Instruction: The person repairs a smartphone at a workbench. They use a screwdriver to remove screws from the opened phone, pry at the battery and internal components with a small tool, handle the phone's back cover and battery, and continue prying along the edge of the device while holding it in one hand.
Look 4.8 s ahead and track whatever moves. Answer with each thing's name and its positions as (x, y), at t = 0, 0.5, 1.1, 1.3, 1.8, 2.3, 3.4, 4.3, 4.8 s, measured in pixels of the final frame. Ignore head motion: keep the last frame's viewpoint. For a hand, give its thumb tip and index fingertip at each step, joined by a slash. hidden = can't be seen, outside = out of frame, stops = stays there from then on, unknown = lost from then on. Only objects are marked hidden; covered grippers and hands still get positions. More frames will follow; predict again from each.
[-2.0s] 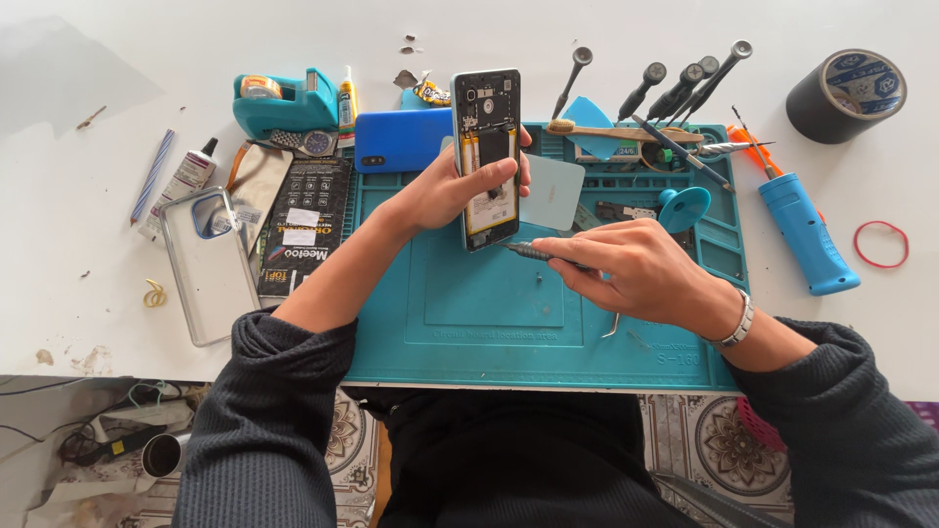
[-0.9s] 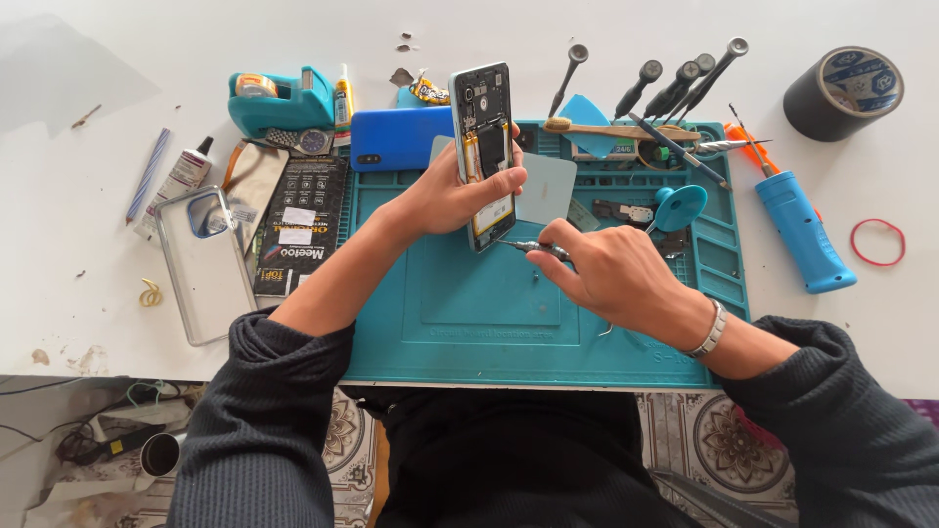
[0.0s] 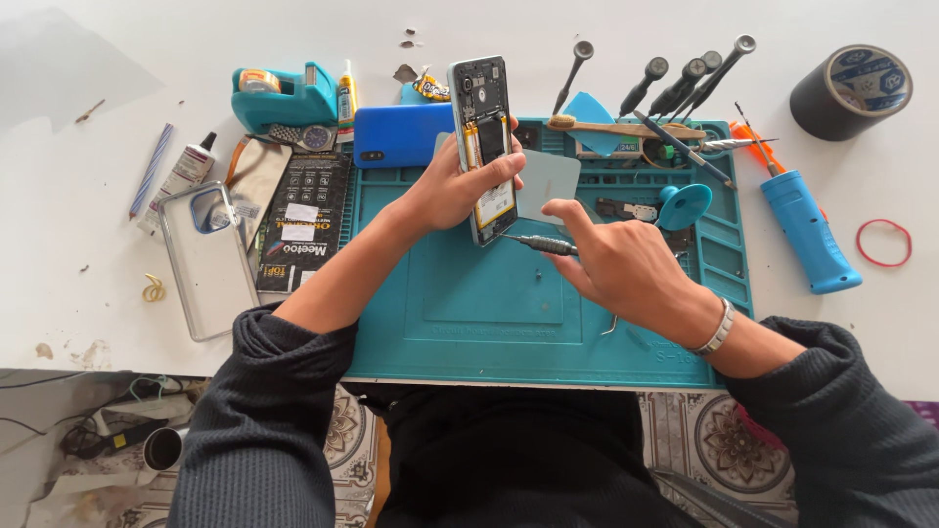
gray precision screwdriver: (555, 246) (556, 244) (552, 245) (555, 242) (562, 241) (559, 243) (579, 251) (557, 253) (560, 249)
right hand: (539, 263)/(554, 212) (545, 258)/(553, 206) (541, 262)/(552, 205) (541, 261)/(552, 206) (547, 259)/(559, 205) (548, 255)/(558, 235) (566, 265)/(558, 245) (552, 266)/(521, 239) (550, 265)/(521, 238)

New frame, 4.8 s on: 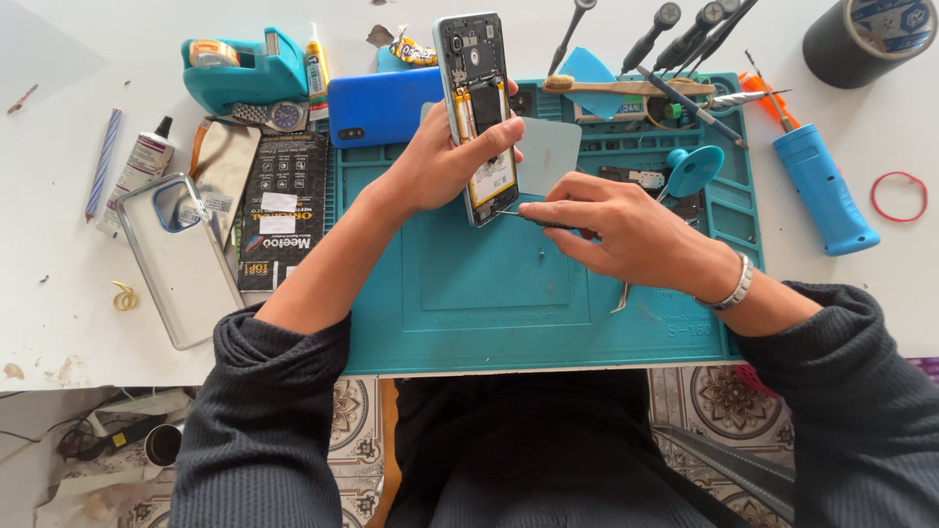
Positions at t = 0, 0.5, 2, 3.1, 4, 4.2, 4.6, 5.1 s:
right hand: (550, 239)/(518, 212) (551, 232)/(540, 202) (557, 245)/(535, 222) (558, 244)/(536, 221) (567, 229)/(546, 210) (569, 224)/(547, 206) stops

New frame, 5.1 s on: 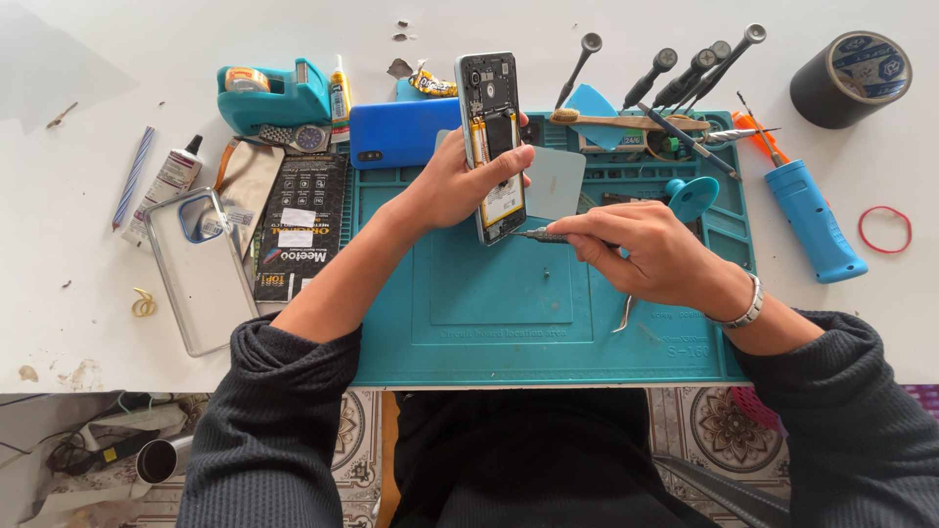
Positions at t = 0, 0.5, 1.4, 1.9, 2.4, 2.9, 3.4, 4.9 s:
gray precision screwdriver: (563, 236) (564, 235) (600, 255) (603, 254) (593, 265) (582, 251) (571, 235) (540, 253)
left hand: (529, 154)/(529, 128) (529, 154)/(528, 128) (530, 154)/(528, 130) (530, 152)/(528, 130) (528, 154)/(526, 130) (526, 154)/(525, 130) (528, 153)/(527, 131) (530, 147)/(520, 163)
right hand: (573, 246)/(551, 229) (580, 239)/(562, 226) (599, 268)/(577, 254) (574, 264)/(575, 252) (569, 283)/(570, 269) (574, 267)/(546, 240) (565, 260)/(561, 232) (540, 269)/(535, 249)

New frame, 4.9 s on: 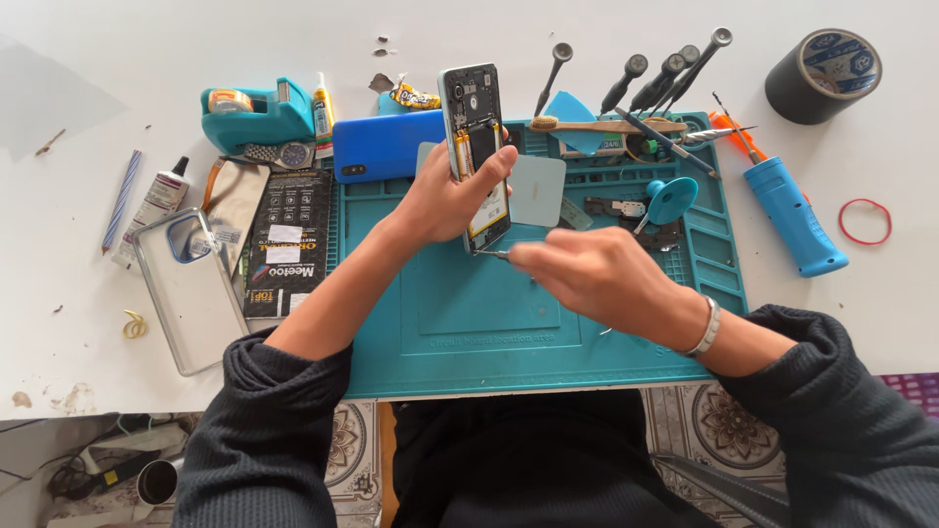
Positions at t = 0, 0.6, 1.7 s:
gray precision screwdriver: (528, 258) (538, 252) (556, 237)
right hand: (529, 274)/(523, 254) (537, 278)/(547, 212) (554, 256)/(553, 231)

